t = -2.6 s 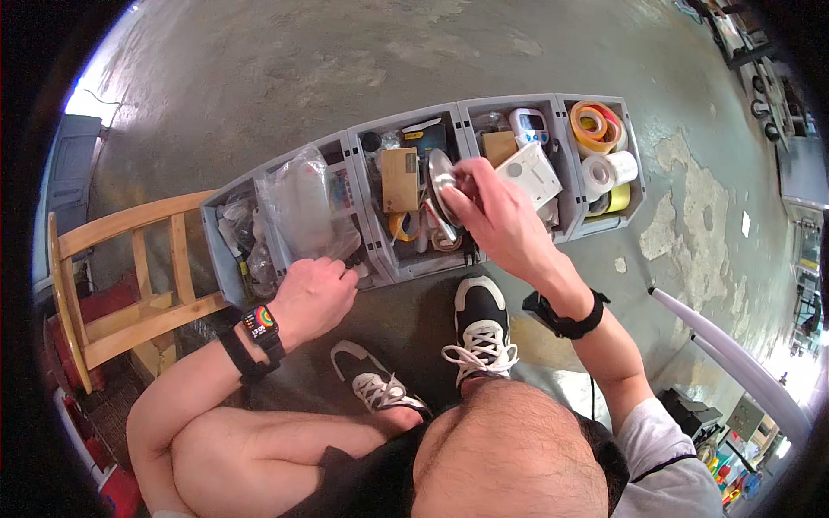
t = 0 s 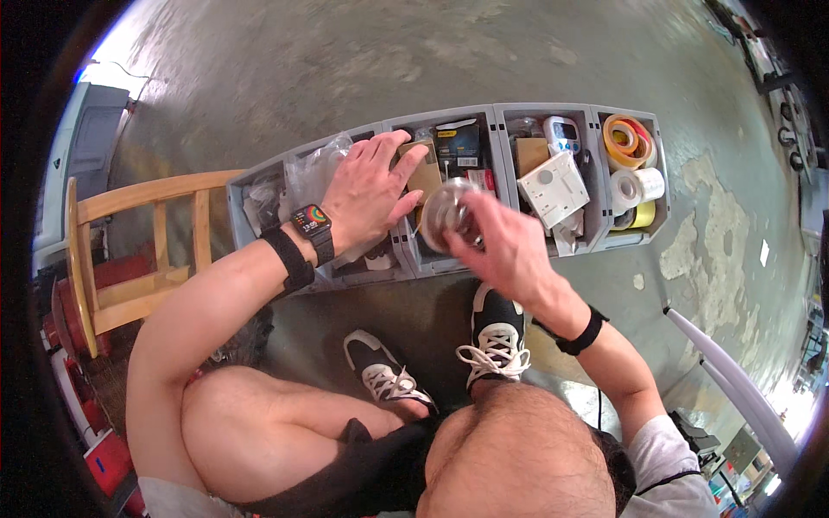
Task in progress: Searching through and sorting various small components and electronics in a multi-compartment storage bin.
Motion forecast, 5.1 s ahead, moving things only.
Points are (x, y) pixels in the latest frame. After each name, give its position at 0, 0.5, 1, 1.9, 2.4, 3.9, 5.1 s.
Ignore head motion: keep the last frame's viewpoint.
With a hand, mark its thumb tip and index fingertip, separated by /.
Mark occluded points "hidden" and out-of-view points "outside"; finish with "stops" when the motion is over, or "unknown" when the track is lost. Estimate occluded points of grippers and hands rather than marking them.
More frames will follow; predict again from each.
round metal lid: (449, 215) (438, 240) (426, 244) (443, 232) hidden hidden (424, 247)
small yellow tape roll: (426, 225) (426, 225) (426, 225) hidden hidden (437, 205) (430, 212)
right hand: (453, 247)/(454, 216) (437, 267)/(435, 232) (411, 265)/(427, 257) (413, 263)/(424, 244) (410, 240)/(414, 224) (422, 225)/(436, 212) (418, 255)/(418, 237)

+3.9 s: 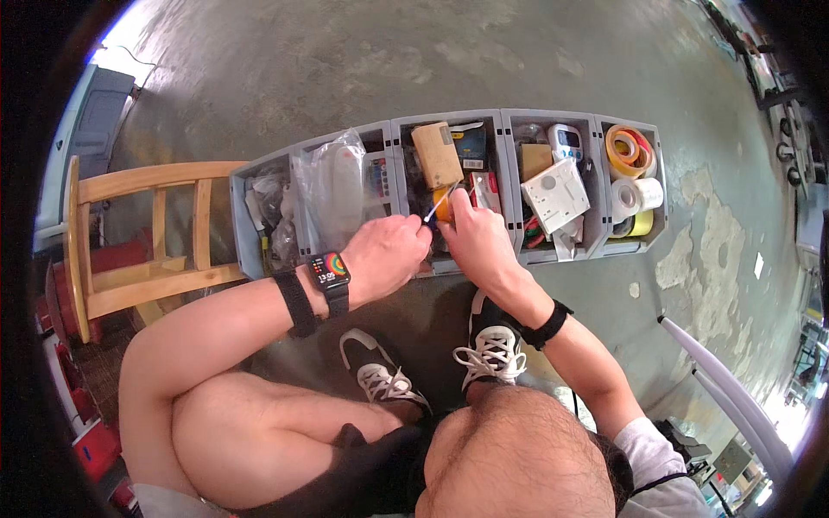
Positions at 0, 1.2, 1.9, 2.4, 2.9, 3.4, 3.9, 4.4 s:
left hand: (392, 263)/(385, 243) (400, 262)/(397, 226) (397, 264)/(381, 237) (393, 263)/(379, 239) (397, 263)/(382, 239) (400, 267)/(383, 242) stops
right hand: (424, 225)/(438, 213) (419, 255)/(419, 237) (426, 249)/(430, 215) (414, 253)/(412, 215) (427, 259)/(424, 224) (432, 252)/(428, 222) (420, 258)/(416, 232) (415, 285)/(407, 241)

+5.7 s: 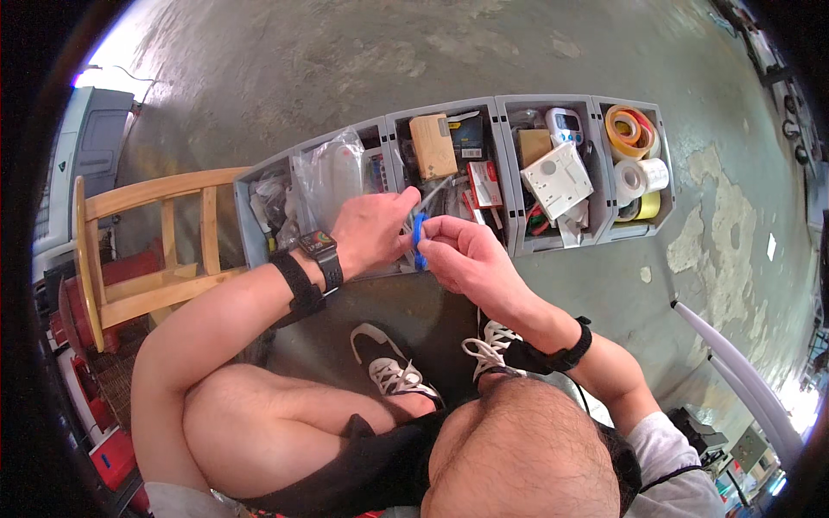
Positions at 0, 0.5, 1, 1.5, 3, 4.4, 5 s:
blue-handled scissors: (421, 236) (497, 207) (549, 204) (542, 202) (571, 196) (549, 197) (443, 216)
small yellow tape roll: (448, 195) (448, 195) (448, 195) (448, 195) (448, 195) (415, 190) (403, 197)
thin metal tweezers: hidden (475, 271) (475, 271) (475, 271) (424, 217) (460, 176) hidden
left hand: (405, 233)/(393, 206) (401, 238)/(384, 211) (369, 310)/(360, 305) (457, 323)/(472, 294) (442, 265)/(441, 257) (412, 261)/(409, 242) (413, 259)/(415, 237)
right hand: (428, 262)/(428, 226) (516, 246)/(514, 210) (565, 270)/(563, 234) (560, 264)/(560, 229) (575, 258)/(582, 219) (564, 251)/(576, 211) (461, 222)/(483, 178)

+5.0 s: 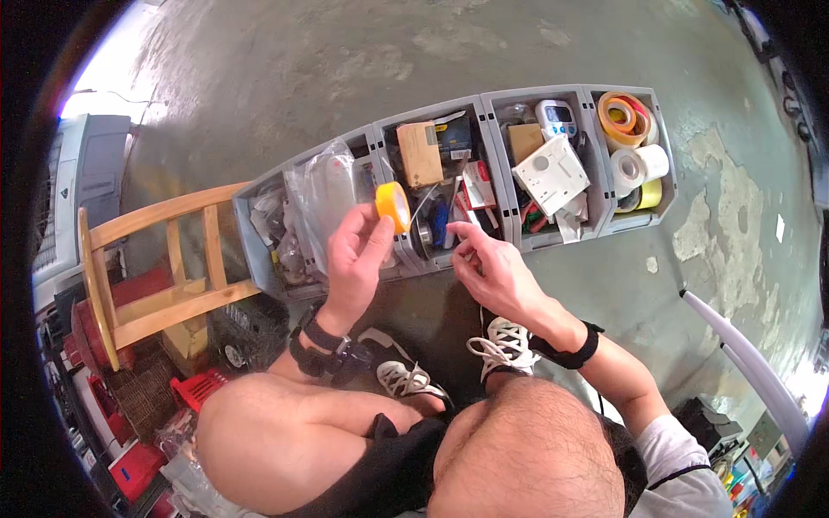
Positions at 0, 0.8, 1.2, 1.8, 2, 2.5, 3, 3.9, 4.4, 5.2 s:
small yellow tape roll: (392, 207) (674, 165) (674, 195) (657, 110) (651, 107) (644, 100) (624, 110) (619, 114) stops
left hand: (412, 264)/(412, 242) (412, 269)/(420, 265) (411, 269)/(419, 268) (400, 270)/(408, 269) (405, 270)/(412, 268) stops
right hand: (455, 226)/(475, 180) (635, 173)/(656, 145) (652, 199)/(678, 178) (647, 111)/(646, 87) (646, 105)/(644, 83) (633, 95)/(633, 84) (616, 113)/(614, 90) (610, 112)/(612, 104) (608, 124)/(612, 122) (596, 134)/(593, 99)

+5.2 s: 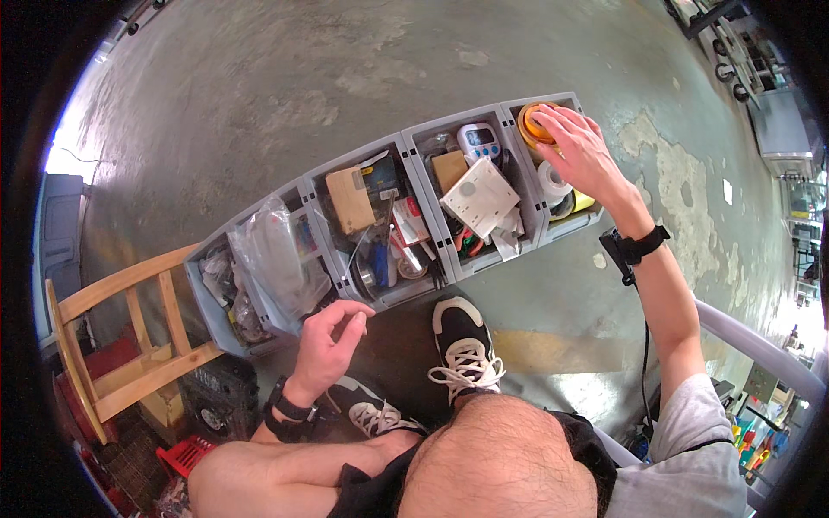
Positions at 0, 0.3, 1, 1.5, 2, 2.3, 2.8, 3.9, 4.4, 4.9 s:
white square wall plate: (481, 198) (481, 198) (481, 198) (481, 198) (477, 192) (479, 196) (487, 182) (474, 181) (475, 185) (465, 172)
left hand: (356, 316)/(362, 314) (352, 318)/(359, 316) (346, 321)/(354, 320) (365, 315)/(369, 309) (382, 331)/(376, 298) (392, 341)/(375, 283) (382, 336)/(371, 309) (376, 335)/(375, 319) stops
right hand: (520, 146)/(513, 113) (511, 154)/(511, 114) (526, 149)/(536, 107) (433, 226)/(433, 175) (457, 216)/(461, 155) (465, 234)/(466, 164) (458, 218)/(486, 156) (466, 224)/(467, 168) (470, 198)/(481, 152) (476, 200)/(454, 157)

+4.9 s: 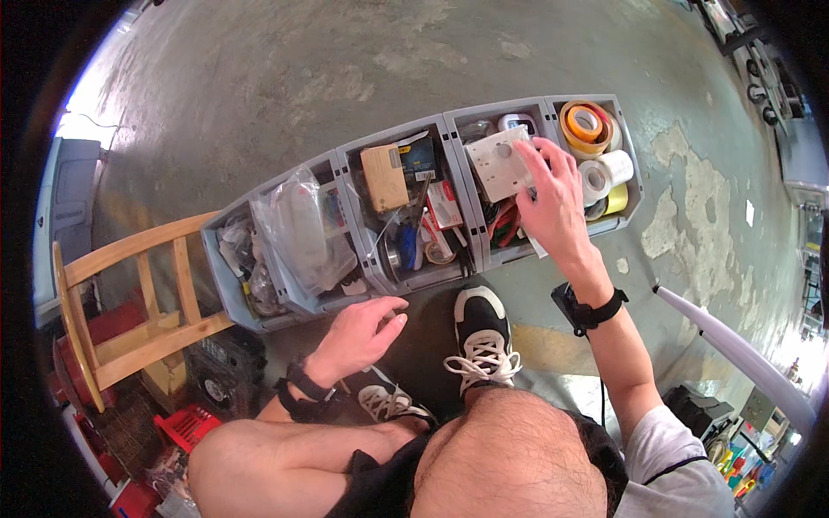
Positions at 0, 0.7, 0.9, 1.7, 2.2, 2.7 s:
white square wall plate: (501, 163) (490, 141) stops
small clear plastic packet: (538, 246) (538, 246) hidden hidden hidden (533, 220)
right hand: (510, 192)/(492, 147) (488, 173)/(474, 132) (483, 178)/(480, 144) (468, 204)/(503, 170) (480, 212)/(505, 172) (508, 237)/(521, 225)

